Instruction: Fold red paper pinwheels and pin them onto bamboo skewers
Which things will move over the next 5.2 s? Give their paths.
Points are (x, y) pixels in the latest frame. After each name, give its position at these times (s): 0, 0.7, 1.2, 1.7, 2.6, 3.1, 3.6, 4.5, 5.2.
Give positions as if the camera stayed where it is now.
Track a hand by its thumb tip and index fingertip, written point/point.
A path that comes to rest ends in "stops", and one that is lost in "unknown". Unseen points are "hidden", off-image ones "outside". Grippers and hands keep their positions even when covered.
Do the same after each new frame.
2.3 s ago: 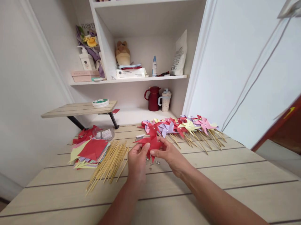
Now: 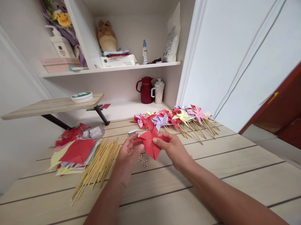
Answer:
red paper pinwheel: (151, 140) (145, 144) (143, 145) (141, 145) (148, 146) (148, 148) (142, 146) (139, 147) (137, 146)
left hand: (144, 143)/(139, 134) (144, 144)/(145, 147) (140, 143)/(141, 147) (140, 143)/(141, 146) (146, 146)/(146, 147) (147, 146)/(148, 149) (141, 143)/(144, 148) (141, 145)/(142, 150) (137, 142)/(139, 145)
right hand: (152, 138)/(154, 143) (146, 145)/(147, 148) (148, 143)/(151, 143) (146, 146)/(152, 146) (149, 141)/(152, 150) (148, 146)/(154, 152) (146, 150)/(147, 145) (148, 147)/(148, 149) (147, 149)/(146, 136)

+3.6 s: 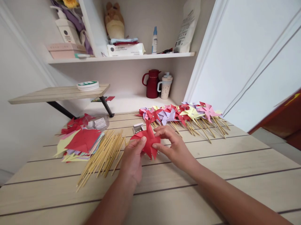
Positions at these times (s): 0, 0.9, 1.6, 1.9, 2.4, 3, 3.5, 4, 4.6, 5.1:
red paper pinwheel: (149, 139) (146, 141) (144, 140) (141, 138) (145, 138) (149, 138) (148, 141) (149, 141) (142, 139) (147, 139)
left hand: (148, 137)/(151, 141) (149, 139)/(149, 144) (144, 135)/(146, 139) (146, 138)/(148, 140) (142, 135)/(144, 138) (147, 136)/(150, 142) (146, 136)/(148, 140) (149, 138)/(149, 143) (139, 135)/(140, 138) (144, 136)/(147, 142)
right hand: (154, 144)/(155, 138) (156, 141)/(156, 143) (155, 143)/(153, 130) (149, 166)/(135, 157) (153, 144)/(153, 131) (155, 139)/(156, 136) (159, 136)/(160, 127) (155, 140)/(156, 132) (155, 149)/(150, 129) (152, 145)/(155, 148)

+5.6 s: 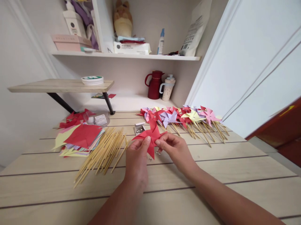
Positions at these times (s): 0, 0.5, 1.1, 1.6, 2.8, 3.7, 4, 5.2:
left hand: (151, 136)/(153, 141) (154, 136)/(155, 139) (156, 137)/(156, 142) (151, 135)/(152, 137) (151, 135)/(153, 136) (149, 134)/(152, 136) (150, 134)/(152, 135) (151, 135)/(152, 138)
right hand: (156, 141)/(160, 147) (157, 140)/(162, 146) (157, 140)/(162, 146) (165, 134)/(162, 135) (163, 136)/(159, 126) (154, 144)/(155, 146) (155, 143)/(156, 144) (155, 142)/(157, 146)

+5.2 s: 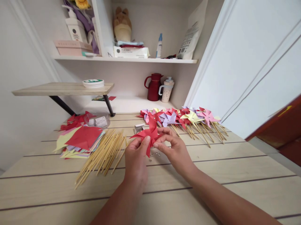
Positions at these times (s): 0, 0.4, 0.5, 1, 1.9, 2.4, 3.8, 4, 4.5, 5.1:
red paper pinwheel: (151, 134) (155, 134) (156, 134) (155, 135) (158, 139) (156, 140) (153, 143) stops
left hand: (150, 136)/(152, 139) (155, 137)/(155, 140) (156, 138)/(156, 138) (153, 137)/(154, 136) (158, 140)/(157, 142) (156, 141)/(154, 147) (155, 143)/(153, 147) stops
right hand: (154, 143)/(157, 146) (155, 142)/(159, 146) (155, 141)/(160, 147) (161, 136)/(156, 132) (158, 139)/(163, 147) (155, 141)/(154, 143) (152, 144)/(150, 147) stops

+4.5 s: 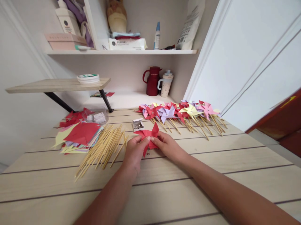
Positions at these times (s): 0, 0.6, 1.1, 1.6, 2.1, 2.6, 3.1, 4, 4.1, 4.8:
red paper pinwheel: (151, 136) (150, 138) (149, 137) (147, 133) (150, 134) (151, 133) (151, 133) (154, 130) (154, 130) (152, 132)
left hand: (152, 137)/(151, 140) (154, 137)/(151, 141) (152, 135)/(150, 136) (148, 132)/(146, 133) (150, 133)/(149, 134) (151, 133)/(150, 135) (150, 133)/(149, 135) stops
right hand: (150, 138)/(148, 140) (150, 138)/(148, 141) (154, 132)/(151, 137) (152, 134)/(150, 132) (150, 137)/(150, 137) (151, 134)/(156, 140) (150, 135)/(154, 141) (155, 132)/(158, 138) stops

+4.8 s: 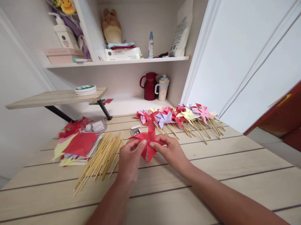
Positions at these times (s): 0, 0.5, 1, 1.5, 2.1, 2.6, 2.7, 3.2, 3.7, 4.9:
red paper pinwheel: (149, 141) (140, 139) (143, 137) (146, 136) (147, 136) (147, 136) (148, 136) (148, 138) (149, 138) (146, 139)
left hand: (147, 140)/(147, 142) (139, 137)/(140, 139) (142, 138)/(142, 141) (144, 139)/(144, 144) (144, 139)/(144, 143) (144, 140)/(145, 144) (145, 140)/(146, 144) (148, 141)/(149, 145) (149, 142)/(150, 144) (145, 139)/(145, 140)
right hand: (150, 142)/(154, 148) (150, 149)/(147, 137) (148, 145)/(152, 148) (149, 143)/(153, 148) (150, 144)/(154, 148) (150, 144)/(155, 148) (150, 142)/(155, 148) (152, 141)/(160, 148) (152, 141)/(158, 147) (159, 133)/(157, 129)

